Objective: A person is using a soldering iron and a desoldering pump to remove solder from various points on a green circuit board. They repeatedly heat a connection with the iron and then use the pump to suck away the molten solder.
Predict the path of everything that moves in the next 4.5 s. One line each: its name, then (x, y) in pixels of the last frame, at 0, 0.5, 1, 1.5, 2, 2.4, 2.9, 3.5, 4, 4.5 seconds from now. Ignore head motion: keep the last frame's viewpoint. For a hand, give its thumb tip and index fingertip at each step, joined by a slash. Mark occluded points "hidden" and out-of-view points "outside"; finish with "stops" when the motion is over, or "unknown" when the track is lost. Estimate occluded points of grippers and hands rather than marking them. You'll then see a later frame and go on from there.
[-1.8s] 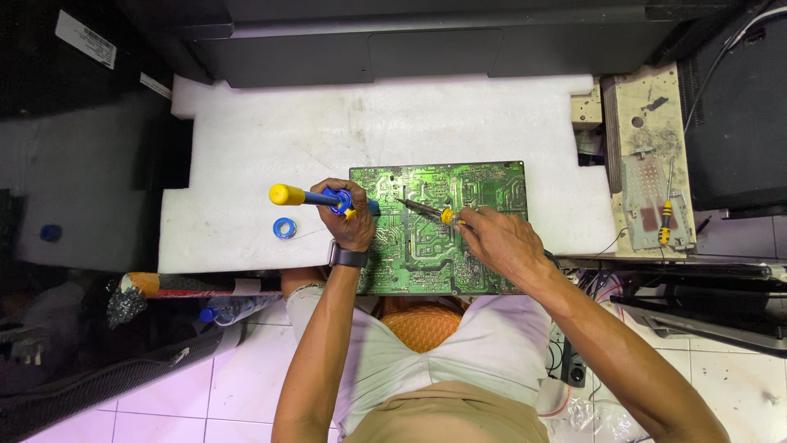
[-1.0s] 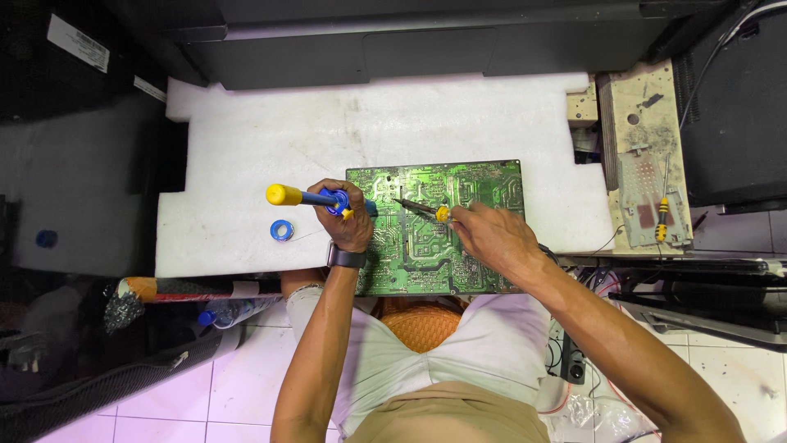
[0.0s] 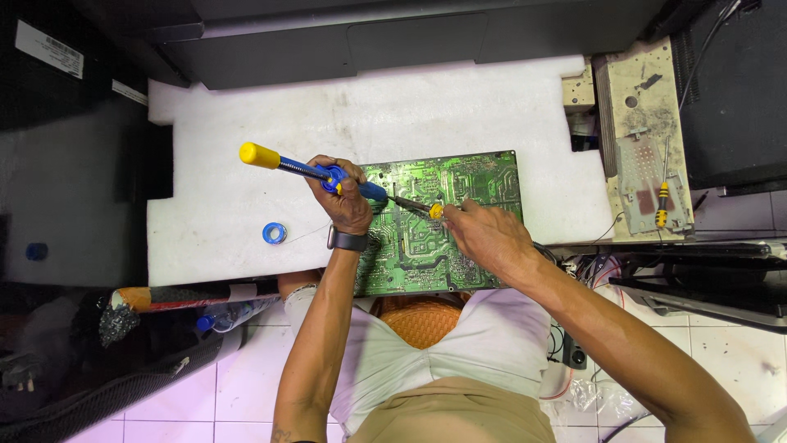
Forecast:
blue and yellow desoldering pump: (325, 176) (371, 189) (322, 293) (424, 342) (446, 374) (455, 379) (430, 326) (346, 203) (344, 189) (346, 187)
soldering iron with yellow collar: (437, 212) (455, 218) (497, 239) (496, 274) (510, 294) (499, 301) (524, 234) (481, 236) (440, 208) (436, 206)
left hand: (349, 179)/(332, 161) (404, 192)/(372, 167) (366, 289)/(328, 272) (428, 349)/(418, 334) (468, 382)/(444, 363) (487, 363)/(484, 370) (429, 338)/(431, 317) (361, 213)/(343, 202) (363, 195)/(345, 187) (367, 194)/(350, 186)
right hand: (453, 227)/(450, 222) (472, 238)/(466, 233) (509, 258)/(511, 241) (510, 298)/(505, 278) (521, 318)/(515, 303) (506, 330)/(505, 312) (534, 260)/(530, 251) (493, 252)/(496, 237) (454, 220)/(456, 215) (451, 219)/(453, 213)

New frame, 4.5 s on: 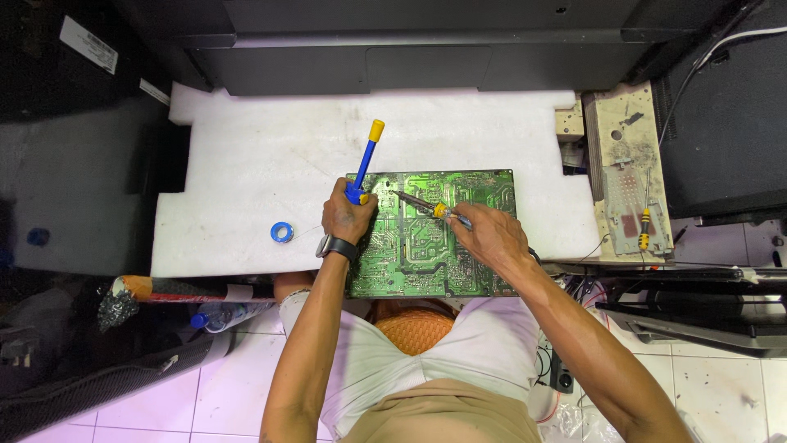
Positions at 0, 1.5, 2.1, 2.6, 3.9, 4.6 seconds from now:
blue and yellow desoldering pump: (355, 190) (361, 190) (361, 190) (362, 190) (313, 164) (345, 185)
left hand: (375, 198)/(359, 190) (380, 200)/(364, 191) (378, 199)/(363, 190) (381, 199)/(365, 191) (337, 147)/(328, 153) (372, 172)/(355, 176)

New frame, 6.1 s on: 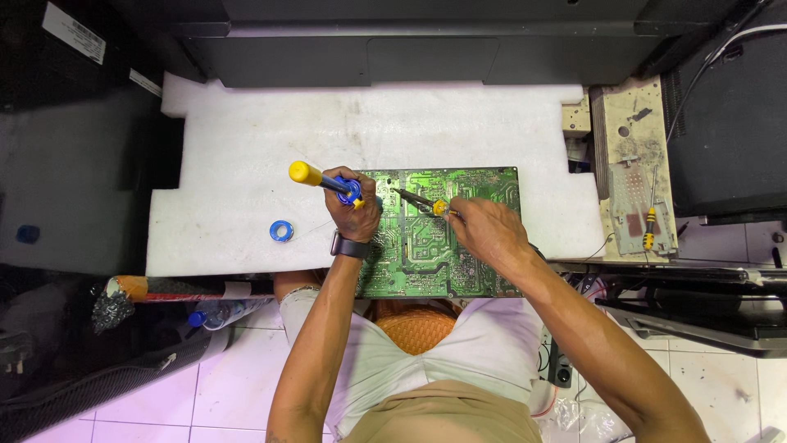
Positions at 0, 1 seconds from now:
blue and yellow desoldering pump: (343, 188) (347, 162)
left hand: (371, 174)/(355, 176) (370, 162)/(353, 149)

